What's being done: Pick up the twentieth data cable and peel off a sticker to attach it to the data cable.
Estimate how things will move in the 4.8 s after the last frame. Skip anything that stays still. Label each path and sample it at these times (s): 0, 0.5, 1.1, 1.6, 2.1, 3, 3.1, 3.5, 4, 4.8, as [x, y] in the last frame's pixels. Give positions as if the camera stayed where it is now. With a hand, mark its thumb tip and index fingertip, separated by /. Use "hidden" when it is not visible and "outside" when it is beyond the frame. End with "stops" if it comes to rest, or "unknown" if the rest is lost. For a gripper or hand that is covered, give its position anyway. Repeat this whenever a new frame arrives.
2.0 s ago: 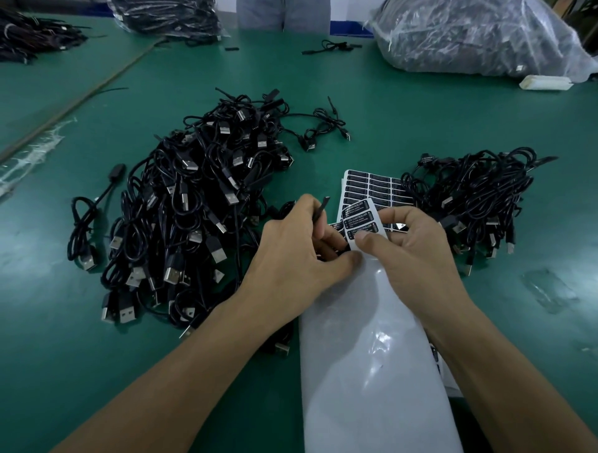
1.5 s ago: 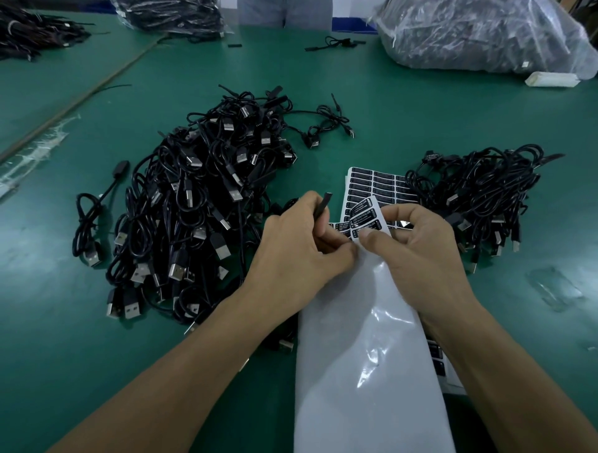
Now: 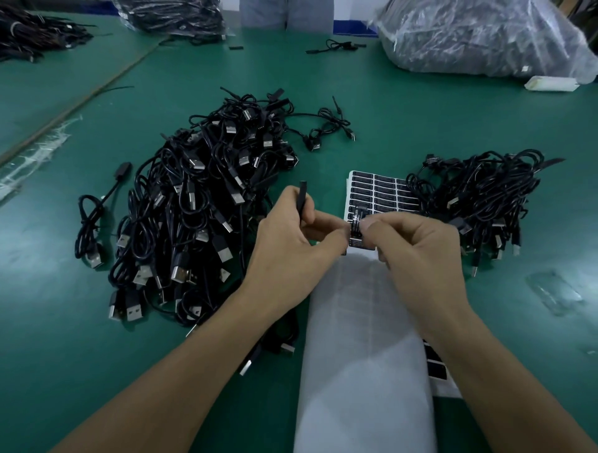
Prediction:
black bundled USB data cable: [302, 198] [302, 198] [331, 212] [351, 227] [356, 206] [358, 211] stops
small black printed sticker: [357, 222] [353, 217] [408, 153] [410, 156] [390, 190] [362, 208] stops
left hand: [341, 233]/[310, 220] [346, 235]/[312, 221] [342, 215]/[349, 255] [341, 224]/[348, 234] [343, 217]/[350, 208] [353, 230]/[363, 211] [353, 230]/[364, 211] [353, 232]/[360, 218] [351, 231]/[357, 223] [346, 231]/[352, 228]
right hand: [362, 221]/[357, 227] [355, 220]/[355, 214] [375, 207]/[406, 158] [362, 216]/[411, 157] [388, 197]/[391, 194] [365, 212]/[360, 211] [364, 213]/[360, 212] [361, 213]/[360, 211] [356, 217]/[356, 211] [354, 213]/[380, 196]

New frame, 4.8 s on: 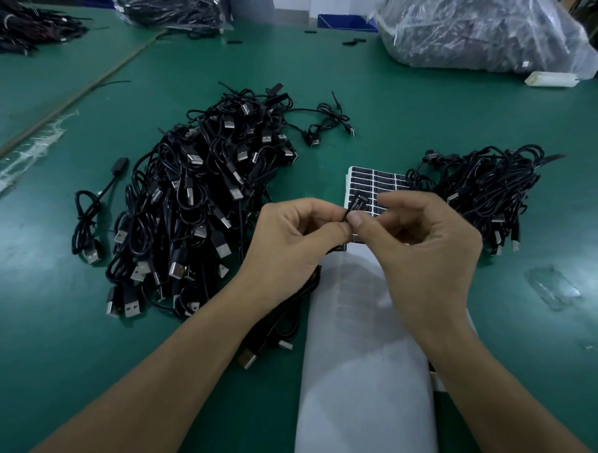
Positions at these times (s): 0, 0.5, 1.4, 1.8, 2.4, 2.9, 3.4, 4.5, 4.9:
left hand: [345, 227]/[352, 223] [352, 224]/[358, 220] [347, 220]/[354, 206] [347, 223]/[357, 208] [350, 224]/[359, 209] [350, 223]/[359, 209] [350, 224]/[359, 212] stops
right hand: [354, 208]/[379, 191] [354, 210]/[371, 195] [366, 204]/[373, 196] [364, 209]/[371, 202] [363, 208]/[377, 201] [361, 210]/[404, 197] [362, 212]/[401, 199] [361, 212]/[396, 205] [362, 210]/[397, 204]

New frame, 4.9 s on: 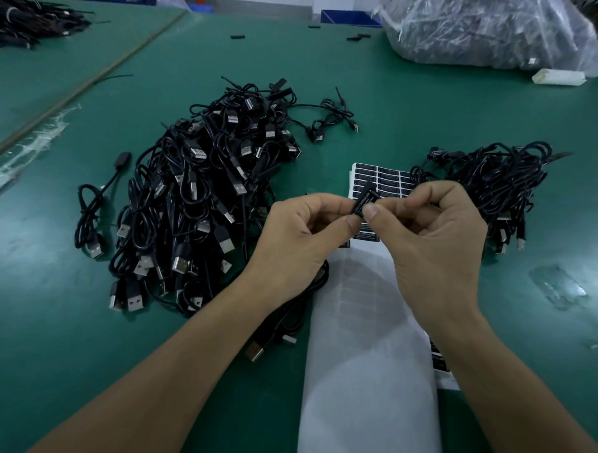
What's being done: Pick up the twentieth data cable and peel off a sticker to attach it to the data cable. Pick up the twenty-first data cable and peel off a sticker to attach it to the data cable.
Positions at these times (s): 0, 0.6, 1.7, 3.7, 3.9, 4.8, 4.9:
black bundled USB data cable: [363, 201] [363, 200] [363, 201] [359, 190] [433, 186] [461, 189] [461, 189]
white backing sheet with a few black stickers: [368, 347] [368, 347] [368, 347] [368, 347] [368, 347] [379, 348] [400, 335]
small black printed sticker: [365, 201] [367, 201] [365, 201] [286, 133] [447, 75] hidden hidden
left hand: [353, 222]/[360, 212] [352, 223]/[359, 213] [353, 222]/[358, 213] [249, 95]/[275, 130] [292, 109]/[318, 154] [385, 273]/[397, 247] [378, 234]/[394, 218]
right hand: [366, 207]/[402, 201] [368, 208]/[405, 204] [365, 209]/[400, 205] [366, 200]/[366, 172] [437, 155]/[459, 138] [518, 136]/[527, 126] [497, 154]/[490, 153]

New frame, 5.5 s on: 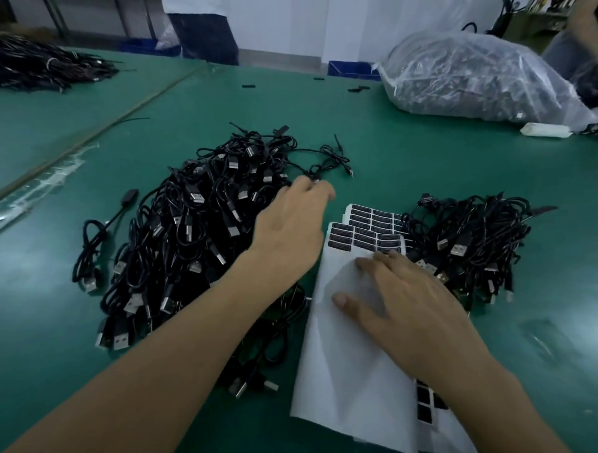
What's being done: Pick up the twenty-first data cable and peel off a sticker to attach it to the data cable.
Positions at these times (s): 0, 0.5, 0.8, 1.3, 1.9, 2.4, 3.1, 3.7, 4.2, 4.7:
black bundled USB data cable: [285, 318] [281, 322] [282, 303] [275, 292] [327, 227] [330, 228] [331, 230] [338, 241] [338, 247] [338, 248]
white backing sheet with a few black stickers: [357, 346] [366, 358] [364, 357] [361, 355] [364, 348] [372, 352] [368, 347] [369, 348] [359, 347] [359, 348]
small black printed sticker: [339, 247] [339, 247] [339, 247] [339, 247] [329, 260] [332, 262] [336, 265] [345, 265] hidden hidden
left hand: [303, 216]/[328, 189] [305, 238]/[299, 220] [307, 210]/[311, 198] [319, 194]/[334, 217] [344, 263]/[318, 247] [365, 285]/[332, 247] [361, 285]/[323, 254] [363, 290]/[337, 261] [362, 278]/[328, 262] [358, 280]/[336, 266]
right hand: [340, 291]/[353, 249] [329, 299]/[354, 261] [333, 291]/[352, 268] [331, 290]/[351, 258] [343, 287]/[366, 251] [368, 266]/[398, 220] [363, 273]/[366, 259] [372, 268]/[367, 265] [365, 274]/[362, 255] [368, 275]/[362, 258]

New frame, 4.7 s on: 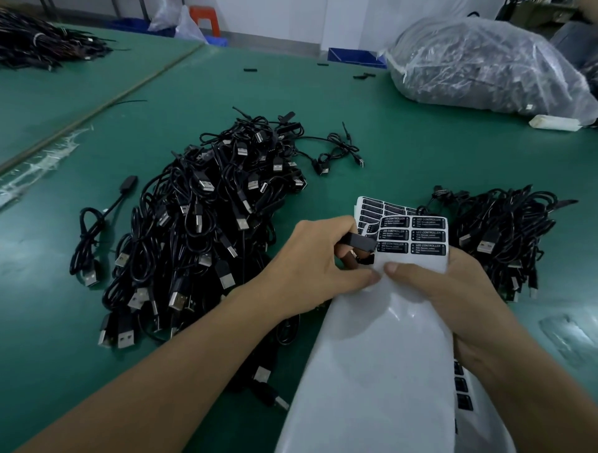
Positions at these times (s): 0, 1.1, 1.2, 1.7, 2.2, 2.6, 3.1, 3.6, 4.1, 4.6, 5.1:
black bundled USB data cable: [359, 242] [318, 202] [322, 205] [335, 216] [340, 220] [338, 218] [340, 218] [380, 242] [379, 253] [377, 250] [375, 240]
white backing sheet with a few black stickers: [383, 347] [380, 350] [384, 354] [386, 363] stops
small black printed sticker: hidden [358, 237] [361, 242] [367, 254] [378, 244] [378, 244] [379, 248] [422, 197] [441, 193] [432, 193] [387, 235]
left hand: [377, 276]/[355, 260] [334, 234]/[308, 228] [339, 237]/[313, 228] [354, 253]/[323, 240] [364, 244]/[348, 249] [353, 263]/[329, 240] [366, 252]/[332, 241] [359, 239]/[365, 263] [368, 257]/[367, 260] [363, 258]/[368, 252] [362, 251]/[361, 244]
right hand: [386, 270]/[381, 252] [387, 267]/[413, 225] [381, 272]/[426, 202] [363, 277]/[374, 261] [373, 255]/[377, 249] [379, 256]/[383, 243] [378, 250]/[374, 258] [382, 247]/[422, 199] [391, 242]/[439, 196] [392, 239]/[436, 199] [388, 242]/[388, 241]

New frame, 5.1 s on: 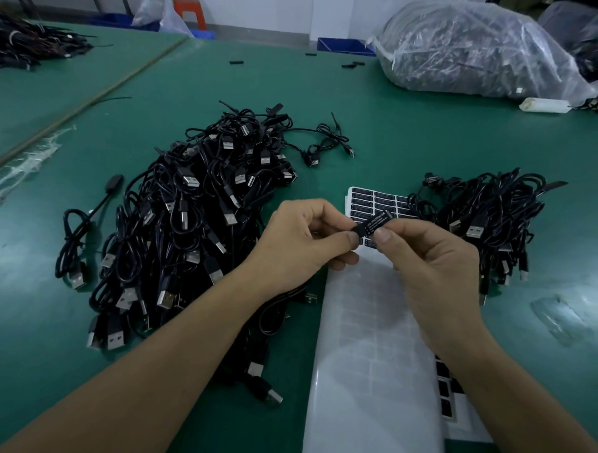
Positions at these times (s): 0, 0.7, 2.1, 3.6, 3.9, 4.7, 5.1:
black bundled USB data cable: [364, 229] [365, 230] [364, 232] [365, 233] [364, 232] [370, 234] [369, 209]
small black printed sticker: [376, 222] [371, 226] [368, 228] [368, 229] [366, 230] [380, 230] [372, 207]
left hand: [352, 240]/[350, 233] [357, 246]/[368, 234] [360, 255]/[361, 239] [357, 248]/[358, 246] [353, 247]/[355, 247] [363, 251]/[361, 255] [371, 224]/[373, 221]
right hand: [376, 230]/[377, 228] [373, 233]/[369, 242] [366, 234]/[363, 239] [366, 240]/[368, 241] [363, 243]/[365, 243] [367, 230]/[365, 241] [398, 218]/[373, 210]

